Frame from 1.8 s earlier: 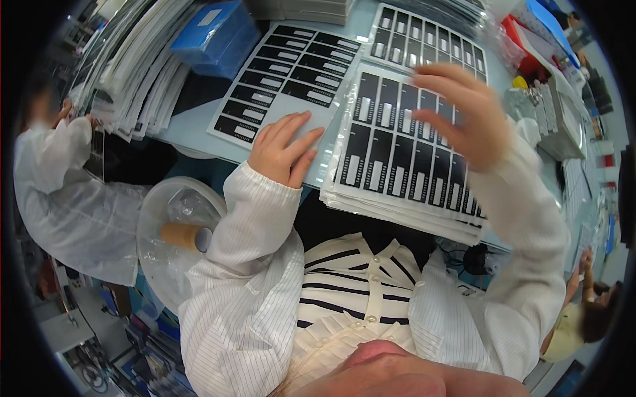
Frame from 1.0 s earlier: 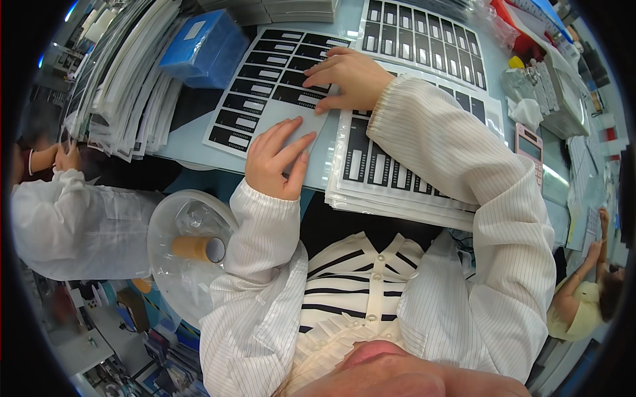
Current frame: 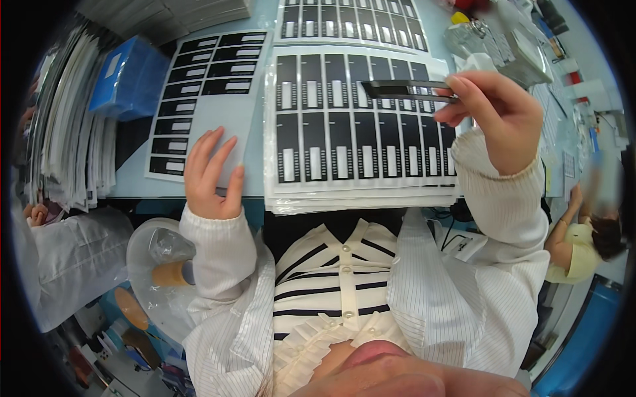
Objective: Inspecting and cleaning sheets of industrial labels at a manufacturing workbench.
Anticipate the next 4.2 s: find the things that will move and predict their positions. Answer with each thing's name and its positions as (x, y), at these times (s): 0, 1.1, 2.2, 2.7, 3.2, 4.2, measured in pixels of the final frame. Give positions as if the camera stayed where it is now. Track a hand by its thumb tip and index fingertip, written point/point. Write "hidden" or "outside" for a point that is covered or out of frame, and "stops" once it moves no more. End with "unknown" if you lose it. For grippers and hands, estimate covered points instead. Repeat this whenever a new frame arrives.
single black label: (407, 90) (445, 86) (438, 83) (436, 83) (435, 85) (434, 88)
right hand: (460, 87)/(450, 77) (451, 111)/(457, 105) (448, 108)/(455, 100) (444, 112)/(451, 107) (443, 114)/(449, 108) (454, 127)/(458, 122)

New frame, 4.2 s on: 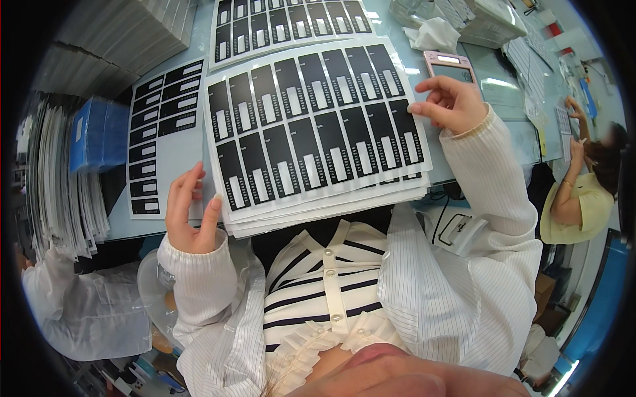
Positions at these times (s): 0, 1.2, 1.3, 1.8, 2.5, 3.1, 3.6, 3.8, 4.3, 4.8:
single black label: (385, 69) (353, 4) outside outside outside outside outside outside outside hidden
full sheet of black labels: (311, 115) (278, 48) (279, 14) (279, 9) (266, 14) stops
clear plastic film: hidden (301, 133) (301, 133) (301, 133) (301, 133) (301, 133) (282, 144) (281, 147) (297, 140) (309, 137)
left hand: (214, 199)/(201, 166) (188, 79)/(186, 90) (203, 37)/(198, 45) (228, 66)/(216, 34) (222, 116)/(211, 80) (228, 116)/(217, 76) (208, 82)/(203, 78) (212, 69)/(212, 82) (224, 82)/(219, 88) (223, 86)/(214, 89)
right hand: (414, 107)/(421, 100) (374, 29)/(373, 27) outside (359, 40)/(364, 4) (319, 54)/(309, 28) (234, 80)/(219, 66) (227, 84)/(220, 83) (229, 89)/(225, 89) (281, 130)/(272, 126) (336, 165)/(326, 159)

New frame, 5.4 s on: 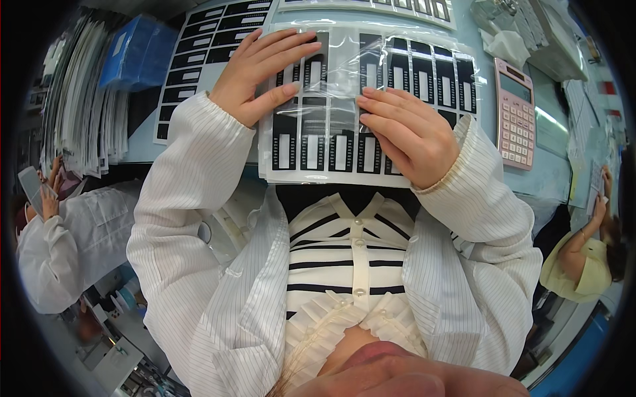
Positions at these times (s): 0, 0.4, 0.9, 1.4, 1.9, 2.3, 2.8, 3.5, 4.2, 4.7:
clear plastic film: (366, 99) (371, 106) (375, 110) (394, 129) (409, 129) (389, 117) (393, 123) (405, 164) (449, 218) hidden
left hand: (296, 87)/(316, 49) (287, 88)/(312, 49) (308, 102)/(318, 43) (310, 113)/(319, 54) (305, 108)/(313, 43) (284, 106)/(311, 9) (325, 135)/(389, 43) (317, 135)/(378, 40) (320, 132)/(382, 36) (308, 131)/(381, 33)
right hand: (381, 129)/(371, 116) (403, 141)/(396, 133) (415, 146)/(411, 142) (465, 152)/(464, 155) (492, 149)/(490, 153) (470, 146)/(466, 142) (475, 156)/(470, 154) (491, 224)/(493, 222) (519, 254)/(518, 258) (571, 309)/(573, 303)

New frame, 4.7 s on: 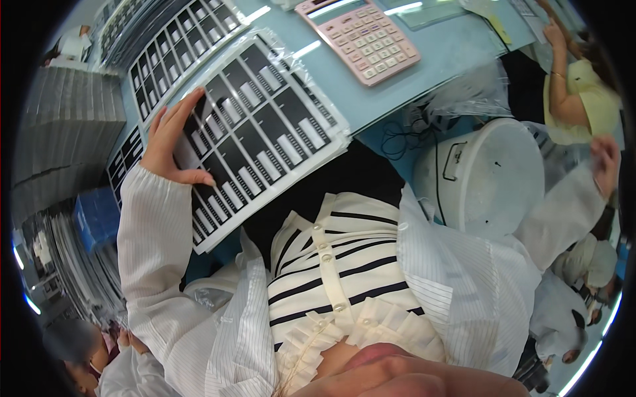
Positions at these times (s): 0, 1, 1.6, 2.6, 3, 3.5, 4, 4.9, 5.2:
label sheet with one gap: (243, 131) (243, 131) (253, 145) (280, 135) (293, 134) (299, 144) (299, 140) (287, 149) (281, 158)
left hand: (213, 195)/(198, 92) (165, 157)/(158, 127) (173, 193)/(169, 205) (167, 182)/(177, 198) (164, 185)/(178, 201) (168, 190)/(180, 206) (165, 189)/(179, 205) (161, 192)/(177, 203) (161, 196)/(177, 200)
right hand: (600, 149)/(597, 141) (470, 62)/(460, 42) (354, 58)/(343, 46) (335, 31)/(339, 49) (354, 21)/(337, 33) (361, 23)/(350, 39) (363, 21)/(351, 36) (346, 27)/(336, 44) (337, 35)/(328, 52)

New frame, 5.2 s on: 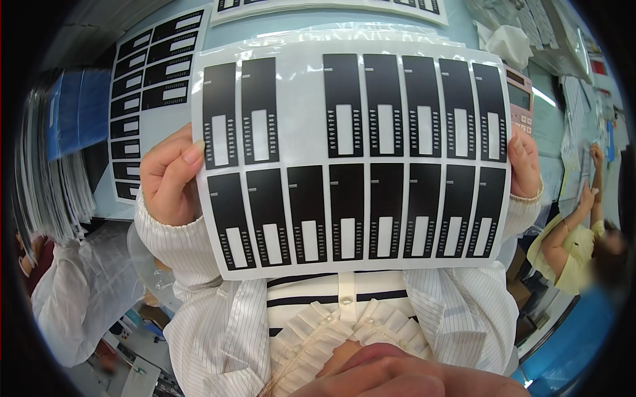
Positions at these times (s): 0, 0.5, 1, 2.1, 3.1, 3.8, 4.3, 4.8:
label sheet with one gap: (353, 164) (354, 160) (367, 158) (363, 157) (352, 126) (353, 108) stops
left hand: (196, 153)/(215, 165) (188, 152)/(209, 163) (179, 151)/(202, 157) (177, 156)/(200, 164) (202, 150)/(199, 165) (171, 139)/(189, 144) (170, 140)/(189, 140) (166, 131)/(185, 128)
right hand: (512, 137)/(485, 128) (510, 139)/(486, 139) (508, 147)/(492, 161) (506, 154)/(490, 167) (480, 125)/(473, 130) (495, 107)/(489, 121) stops

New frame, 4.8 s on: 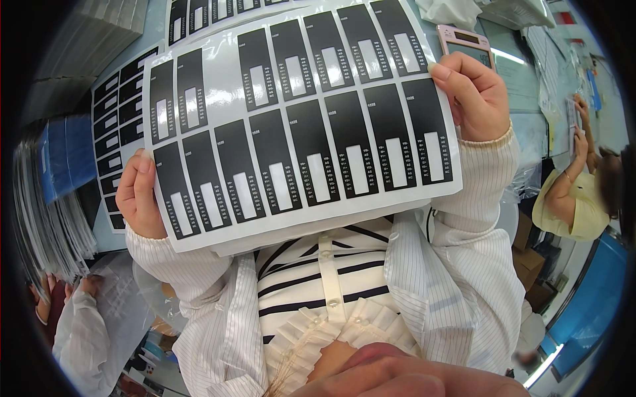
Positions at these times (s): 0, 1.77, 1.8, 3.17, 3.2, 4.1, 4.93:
label sheet with one gap: (288, 104) (289, 105) (288, 104) (276, 105) (275, 105) (279, 105) (282, 104)
left hand: (142, 161)/(158, 156) (147, 157)/(161, 160) (146, 157)/(161, 160) (151, 156)/(168, 159) (152, 156)/(169, 158) (160, 154)/(175, 166) (163, 156)/(177, 166)
right hand: (437, 69)/(436, 86) (440, 67)/(437, 84) (441, 67)/(437, 83) (452, 62)/(447, 72) (453, 62)/(448, 72) (469, 62)/(462, 71) (469, 61)/(465, 71)

